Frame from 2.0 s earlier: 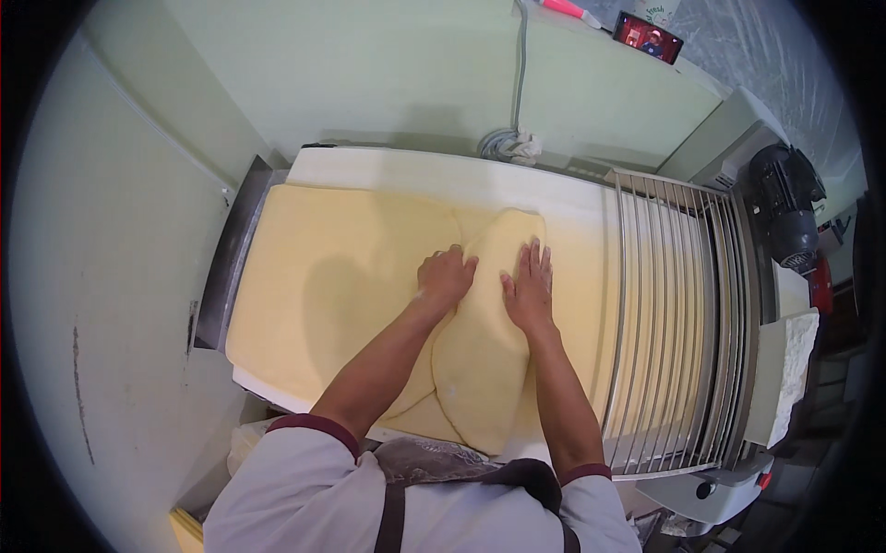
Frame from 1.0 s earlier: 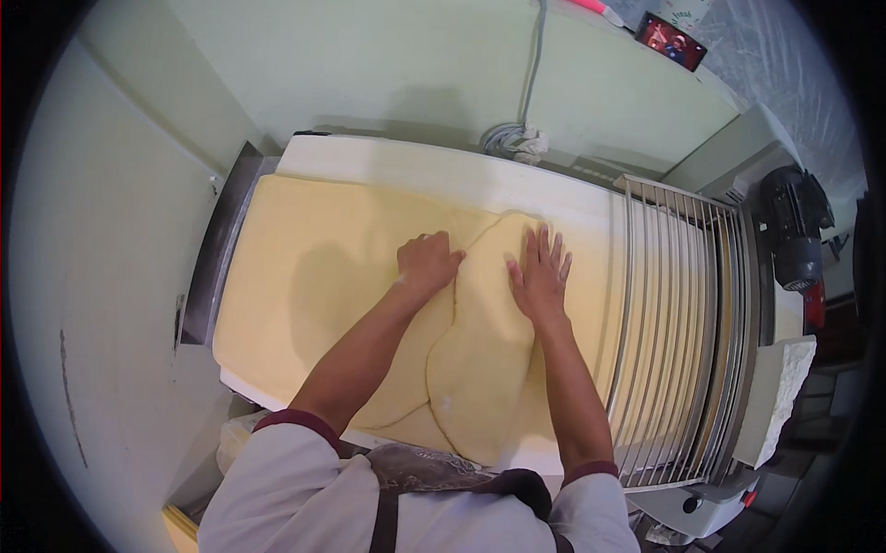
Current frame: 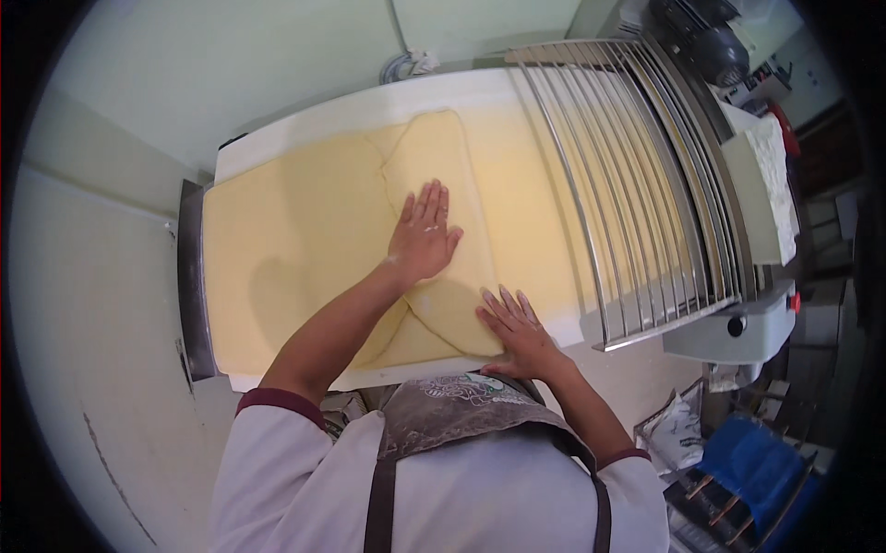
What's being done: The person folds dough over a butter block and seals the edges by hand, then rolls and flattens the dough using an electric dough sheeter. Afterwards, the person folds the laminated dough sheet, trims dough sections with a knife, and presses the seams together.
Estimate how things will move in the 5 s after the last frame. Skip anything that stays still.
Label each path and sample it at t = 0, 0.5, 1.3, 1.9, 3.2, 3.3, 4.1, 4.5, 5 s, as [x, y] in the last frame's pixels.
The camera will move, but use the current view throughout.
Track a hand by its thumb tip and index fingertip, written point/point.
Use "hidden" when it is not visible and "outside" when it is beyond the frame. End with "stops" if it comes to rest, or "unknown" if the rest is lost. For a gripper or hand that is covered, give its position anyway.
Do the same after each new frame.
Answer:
green-handled knife: hidden hidden [599, 340] [488, 264] [460, 220] [459, 219] [437, 184] [413, 187] [417, 210]
left hand: [456, 225]/[441, 184] [484, 323]/[475, 266] [431, 260]/[391, 222] [420, 240]/[426, 246] [377, 216]/[368, 187] [387, 211]/[372, 180] [405, 223]/[388, 209] [399, 198]/[385, 204] [402, 223]/[389, 215]
right hand: [485, 361]/[480, 306] [501, 369]/[501, 351] [600, 332]/[601, 332] [450, 279]/[468, 247] [432, 250]/[449, 254] [432, 250]/[449, 253] [451, 204]/[448, 201] [425, 190]/[417, 179] [433, 217]/[422, 200]

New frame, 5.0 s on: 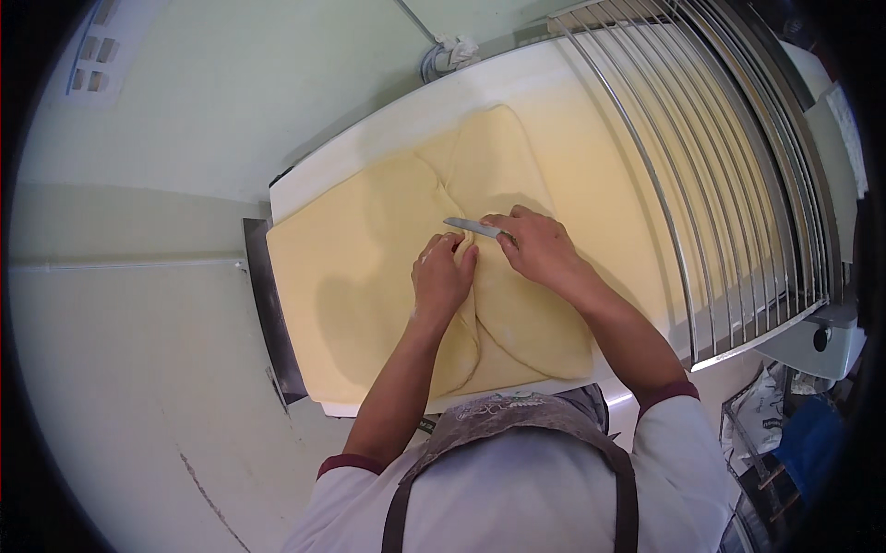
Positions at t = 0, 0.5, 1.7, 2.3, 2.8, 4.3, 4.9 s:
large folded yellow dough sheet: [422, 270] [423, 267] [427, 265] [425, 267] [422, 273] [409, 284] [410, 281]
green-handled knife: [486, 229] [491, 233] [504, 274] [505, 301] [488, 319] [468, 282] [468, 282]
small oval dough piece: hidden hidden [449, 266] [444, 305] [444, 320] [382, 306] [382, 306]
left hand: [473, 244]/[458, 236] [471, 241]/[458, 237] [454, 255]/[436, 251] [443, 286]/[417, 276] [441, 304]/[411, 296] [480, 283]/[465, 248] [499, 274]/[470, 237]
right hand: [505, 235]/[489, 217] [506, 236]/[491, 219] [509, 276]/[497, 263] [514, 300]/[501, 293] [522, 314]/[507, 306] [489, 245]/[485, 237] [476, 219]/[465, 199]

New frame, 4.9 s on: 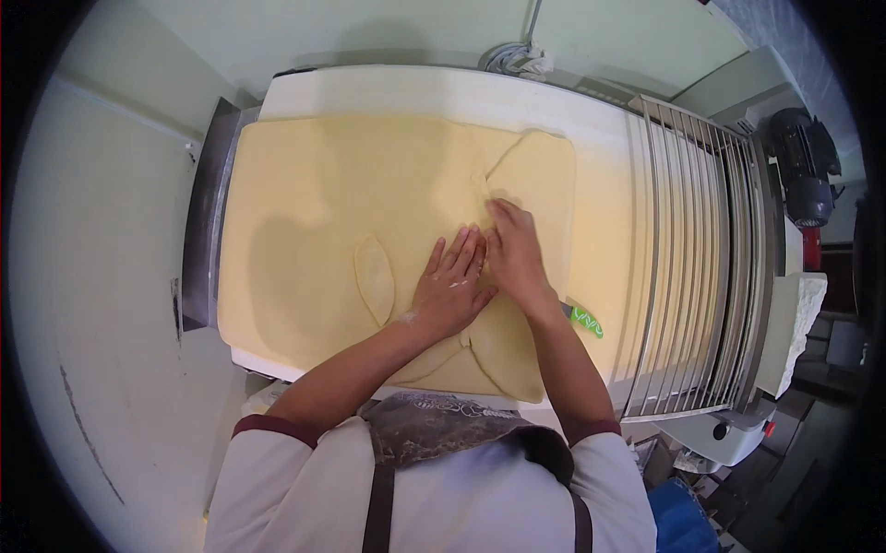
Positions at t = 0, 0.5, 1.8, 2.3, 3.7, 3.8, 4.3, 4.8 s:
left hand: [493, 283]/[480, 236] [473, 222]/[495, 211] [483, 232]/[473, 192] [480, 243]/[482, 208] [512, 245]/[500, 195] [513, 241]/[499, 194] [456, 211]/[452, 167] [463, 366]/[452, 317]
right hand: [499, 224]/[499, 201] [509, 182]/[491, 171] [503, 221]/[504, 187] [492, 213]/[496, 178] [533, 176]/[550, 144] [530, 170]/[547, 137] [544, 224]/[557, 186] [486, 363]/[495, 326]

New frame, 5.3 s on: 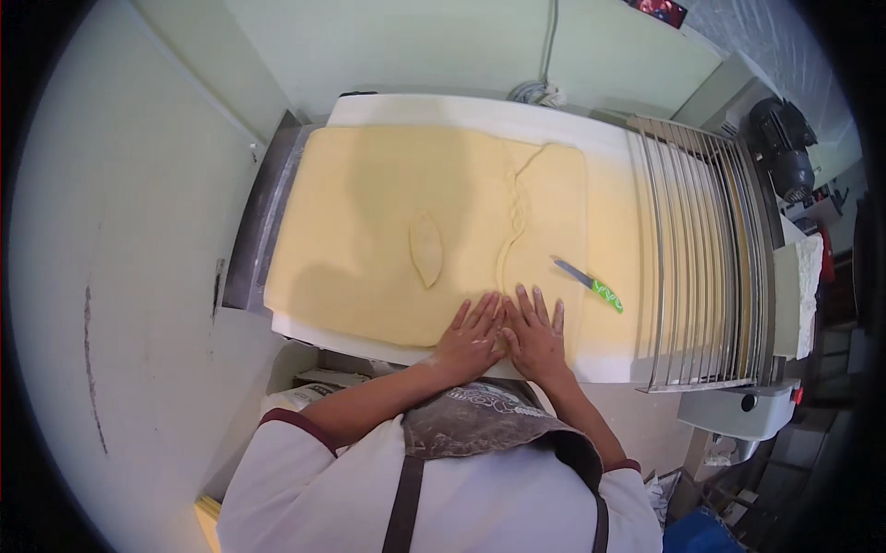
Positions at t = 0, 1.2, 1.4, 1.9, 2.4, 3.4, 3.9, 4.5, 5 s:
green-handled knife: [588, 282] [634, 307] [590, 289] [592, 298] [595, 314] [521, 308] [494, 297] [507, 329] [532, 315]
small oval dough piece: [425, 249] [425, 249] [425, 249] [425, 249] [425, 249] [485, 294] [490, 295] [492, 300] [461, 272]
left hand: [503, 346]/[503, 305] [492, 264]/[490, 233] [515, 286]/[504, 231] [521, 260]/[510, 216] [515, 284]/[507, 243] [489, 292]/[481, 281] [484, 296]/[471, 291] [490, 293]/[472, 292] [460, 255]/[454, 254]
right hand: [506, 330]/[514, 296] [613, 302]/[614, 305] [578, 281]/[574, 278] [574, 290]/[569, 283] [576, 306]/[570, 299] [531, 328]/[533, 307] [504, 318]/[506, 298] [513, 348]/[515, 327] [546, 336]/[542, 318]

